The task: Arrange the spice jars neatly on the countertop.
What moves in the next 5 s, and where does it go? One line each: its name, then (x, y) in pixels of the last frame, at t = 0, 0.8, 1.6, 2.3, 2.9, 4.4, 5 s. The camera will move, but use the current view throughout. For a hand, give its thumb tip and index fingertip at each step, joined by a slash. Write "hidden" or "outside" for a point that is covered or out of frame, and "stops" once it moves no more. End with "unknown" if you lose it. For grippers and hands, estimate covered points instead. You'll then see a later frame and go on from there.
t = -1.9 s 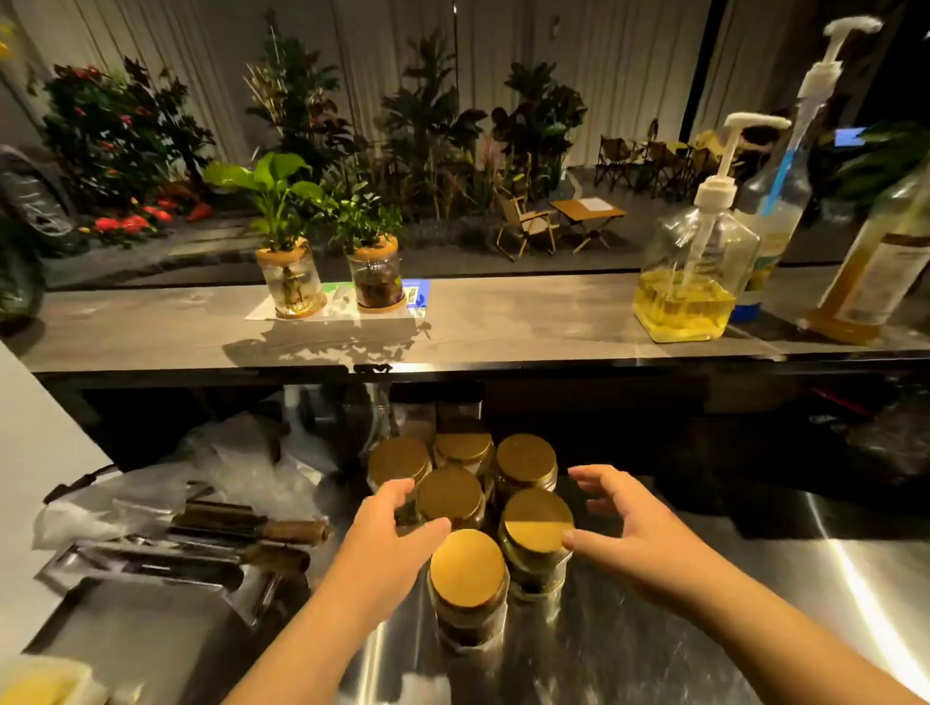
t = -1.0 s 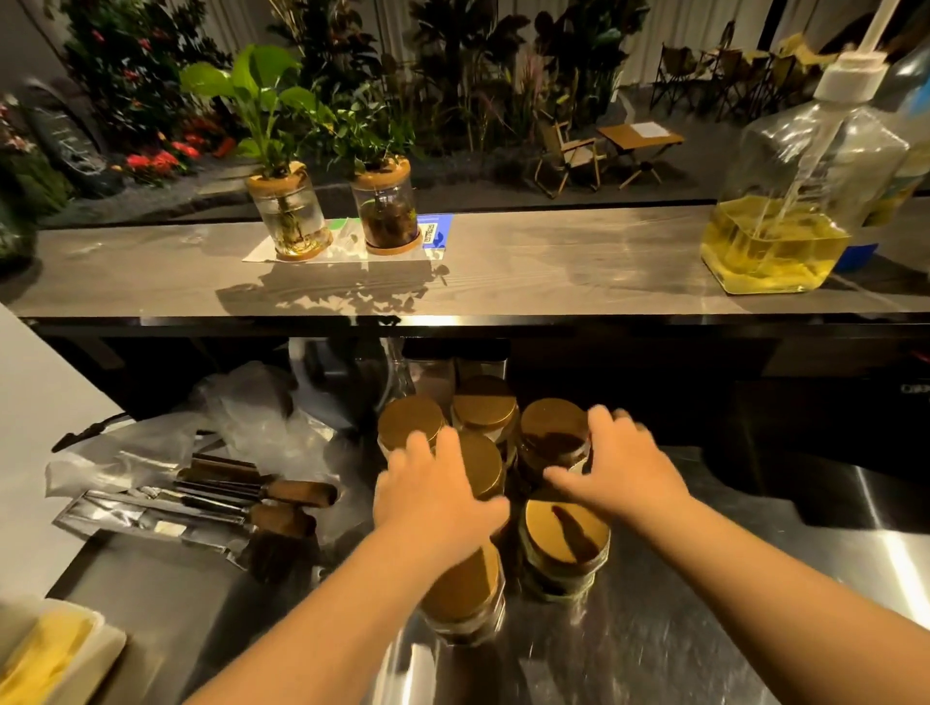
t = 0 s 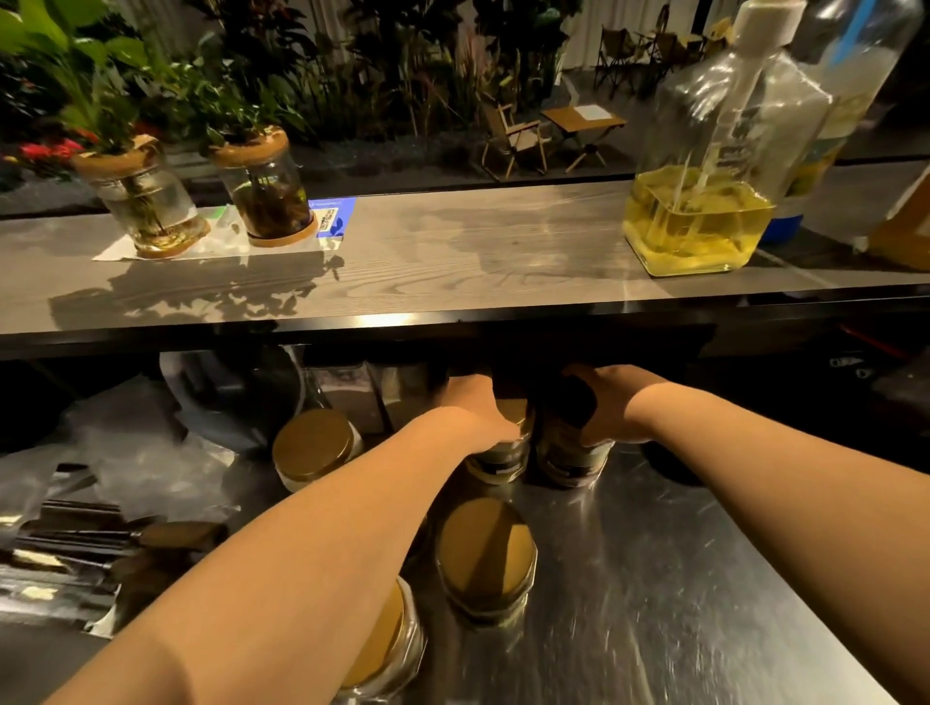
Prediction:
gold-lidded spice jar: (318, 451) (318, 451) (318, 451) (318, 451) (318, 451) (318, 451) (336, 480)
gold-lidded spice jar: hidden hidden hidden (422, 514) (459, 452) (475, 446) (475, 446)
gold-lidded spice jar: (498, 439) (540, 438) (547, 446) (547, 437) stops
gold-lidded spice jar: (574, 433) (612, 434) (615, 455) (630, 432) stops
gold-lidded spice jar: (487, 558) (487, 558) (487, 558) (574, 536) (719, 461) (706, 437) (706, 437)
left hand: (518, 424)/(492, 397) (570, 415)/(530, 408) (555, 424)/(501, 379) (437, 523)/(435, 438) (445, 453)/(458, 382) (434, 435)/(419, 386) (357, 472)/(315, 404)
right hand: (580, 434)/(565, 366) (591, 424)/(602, 375) (598, 441)/(600, 375) (571, 563)/(575, 459) (719, 474)/(733, 389) (531, 473)/(548, 416) (369, 685)/(369, 557)

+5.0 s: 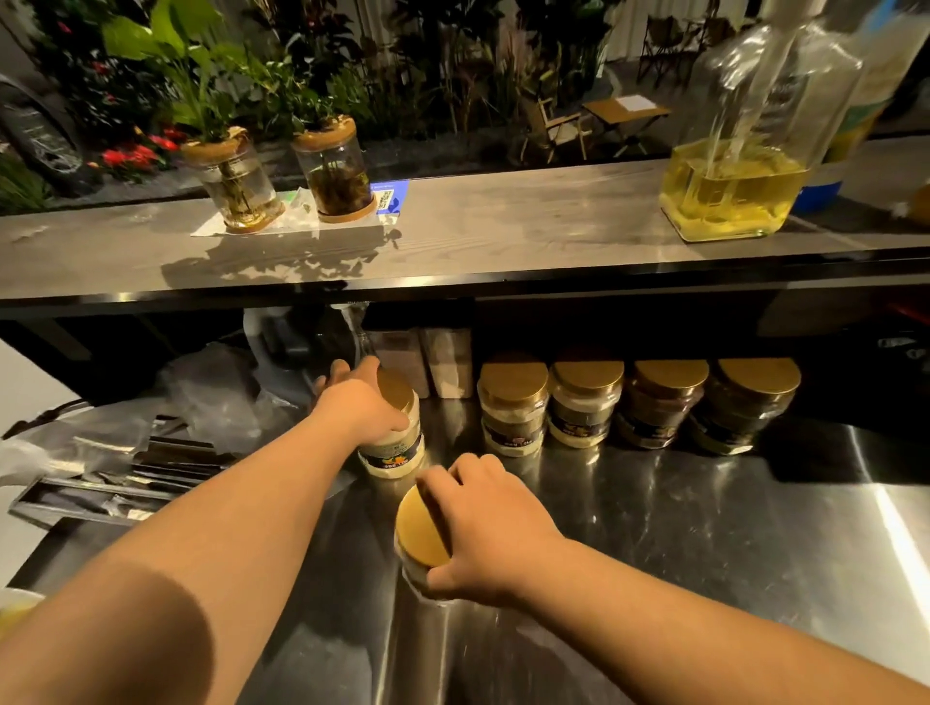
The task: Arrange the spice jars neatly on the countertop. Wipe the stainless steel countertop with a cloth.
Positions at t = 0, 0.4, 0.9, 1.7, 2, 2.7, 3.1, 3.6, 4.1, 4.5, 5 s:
gold-lidded spice jar: (389, 429) (438, 415) (448, 397) (456, 415) (447, 418) (442, 407) stops
gold-lidded spice jar: (432, 541) (626, 493) (830, 457) (811, 406) (806, 414) (812, 406) stops
dark brown cloth: hidden hidden hidden hidden outside outside outside (610, 619) (651, 604) (614, 512) (705, 618)
left hand: (409, 420)/(372, 363) (455, 409)/(417, 350) (519, 405)/(497, 363) (518, 396)/(504, 359) (508, 402)/(494, 366) (310, 620)/(321, 617) outside (459, 633)/(452, 590) (572, 545)/(559, 508) (578, 545)/(557, 507) (582, 553)/(563, 509)
right hand: (424, 581)/(423, 482) (616, 494)/(630, 410) (823, 455)/(843, 391) (821, 387)/(841, 339) (794, 387)/(827, 331) outside outside (564, 675)/(572, 591) (599, 620)/(651, 584) (612, 532)/(624, 486) (654, 627)/(696, 600)

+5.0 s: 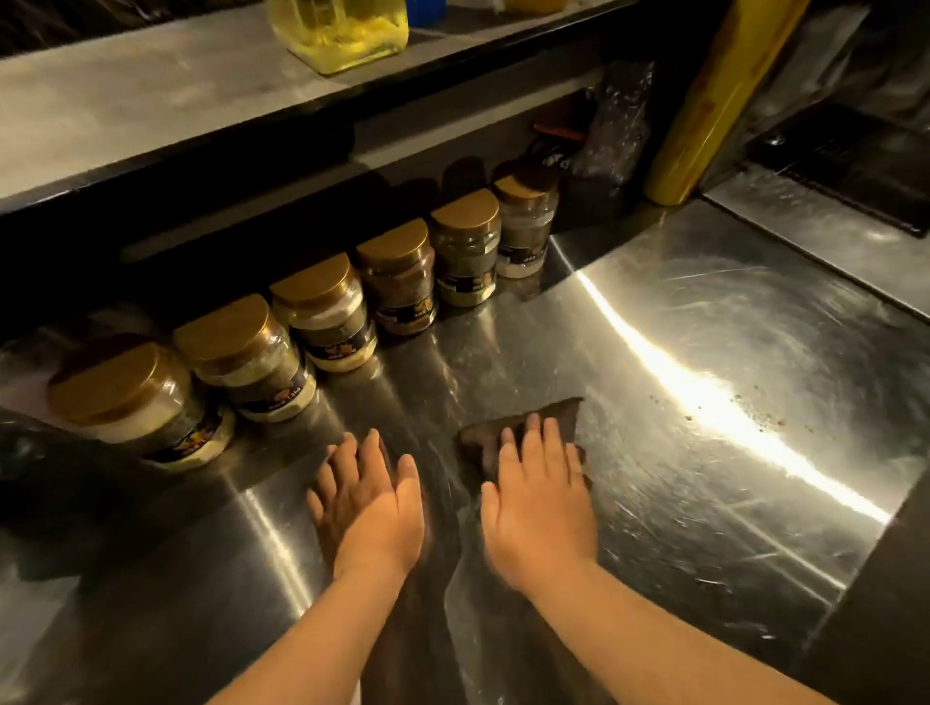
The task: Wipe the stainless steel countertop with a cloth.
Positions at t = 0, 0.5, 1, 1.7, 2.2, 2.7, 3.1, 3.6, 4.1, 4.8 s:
dark brown cloth: (523, 440) (616, 430) (537, 438) (757, 497) (704, 369) (716, 455) (666, 315) (922, 387) (690, 359) (765, 288)
left hand: (402, 461)/(369, 433) (411, 467)/(371, 441) (524, 385)/(492, 363) (546, 400)/(511, 368) (532, 409)/(505, 380) (624, 358)/(597, 326) (618, 343)/(599, 312) (642, 346)/(608, 320) (637, 348)/(611, 312) (651, 354)/(622, 302)
right hand: (488, 477)/(510, 431) (605, 461)/(616, 417) (538, 483)/(529, 431) (736, 519)/(768, 473) (707, 388)/(709, 350) (710, 493)/(711, 472) (678, 329)/(673, 295) outside (692, 374)/(710, 325) (759, 293)/(785, 265)

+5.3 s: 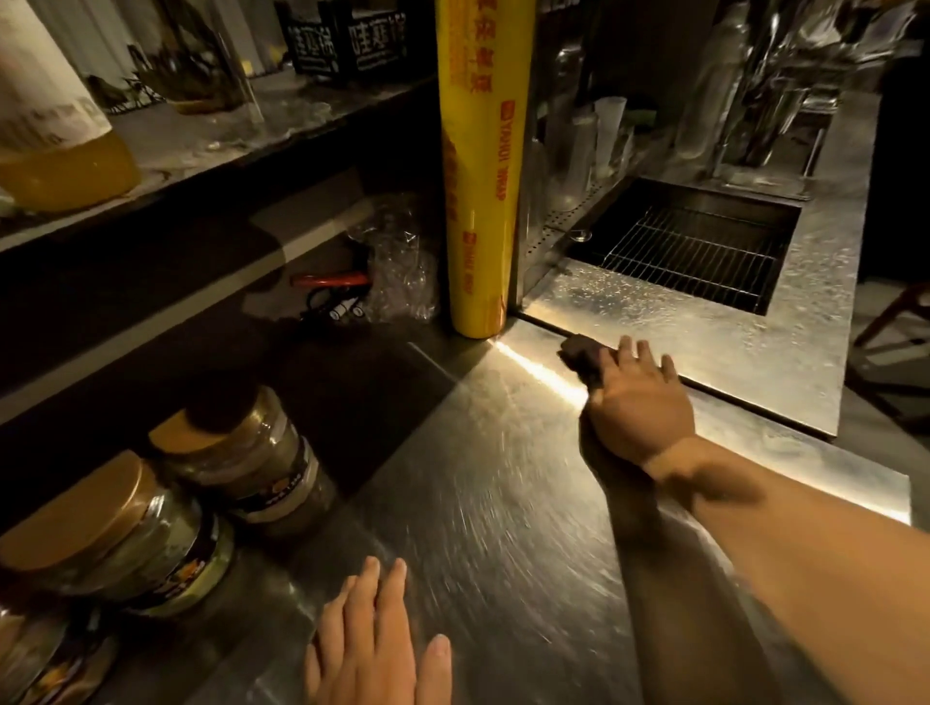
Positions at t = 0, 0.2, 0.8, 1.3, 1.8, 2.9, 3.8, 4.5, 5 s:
dark brown cloth: (596, 365) (518, 410) (496, 429) (469, 460) (572, 441) outside (838, 569) outside (579, 701)
left hand: (449, 685)/(409, 598) (445, 641)/(410, 566) (421, 635)/(384, 568) outside/(198, 670) outside/(207, 677) outside/(225, 685) outside/(233, 677) outside outside
right hand: (600, 384)/(609, 347) (503, 445)/(520, 389) (496, 462)/(494, 401) (460, 503)/(468, 436) (585, 465)/(574, 409) outside (890, 621)/(845, 555) outside outside/(594, 679)

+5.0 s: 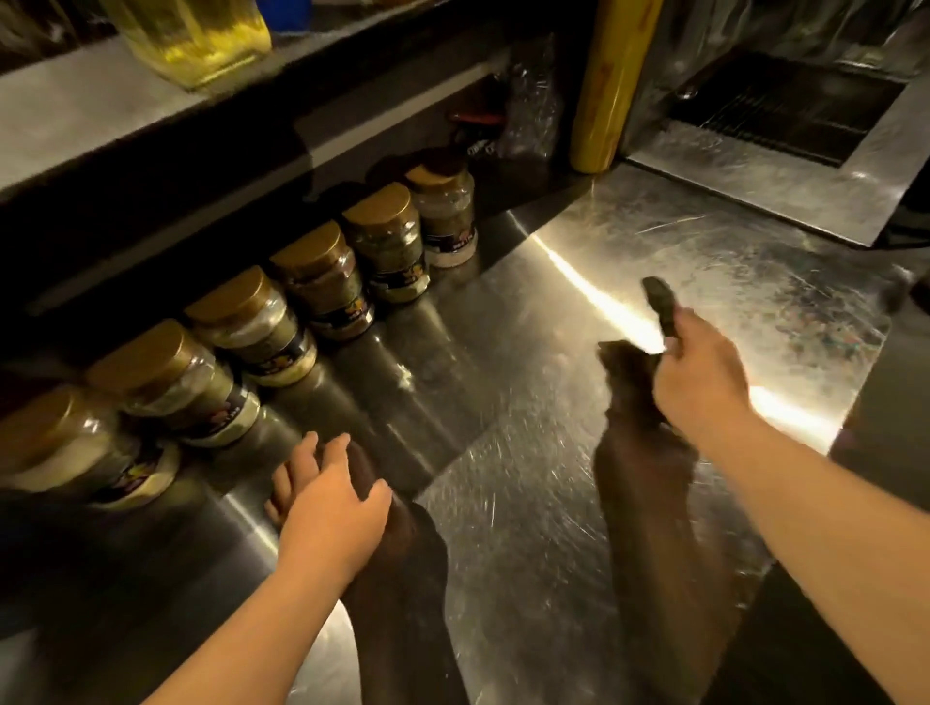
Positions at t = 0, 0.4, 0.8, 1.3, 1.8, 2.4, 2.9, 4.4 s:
dark brown cloth: (663, 317) (339, 518) (515, 314) (340, 486) (396, 439) (593, 432) (658, 484) (338, 481)
left hand: (379, 476)/(341, 433) (289, 478)/(275, 455) (281, 474)/(265, 448) (261, 460)/(251, 444) (277, 458)/(285, 475) (320, 470)/(288, 463) (381, 512)/(360, 493) outside
right hand: (675, 346)/(672, 311) (320, 553)/(287, 492) (514, 334)/(515, 292) (298, 553)/(263, 502) (363, 495)/(349, 440) (584, 479)/(569, 422) (622, 523)/(622, 458) (342, 527)/(311, 487)

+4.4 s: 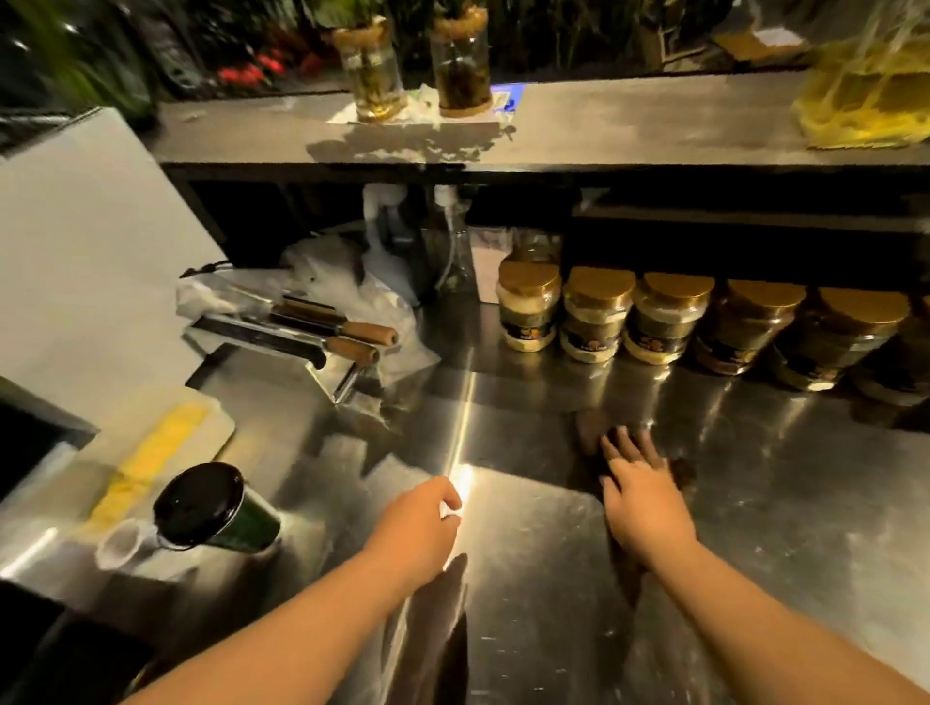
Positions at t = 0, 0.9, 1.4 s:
dark brown cloth: (625, 448) (554, 389) (470, 367)
left hand: (455, 512)/(459, 511) (403, 501)/(385, 448) (383, 501)/(388, 446)
right hand: (602, 473)/(605, 433) (533, 423)/(540, 384) (459, 396)/(451, 369)

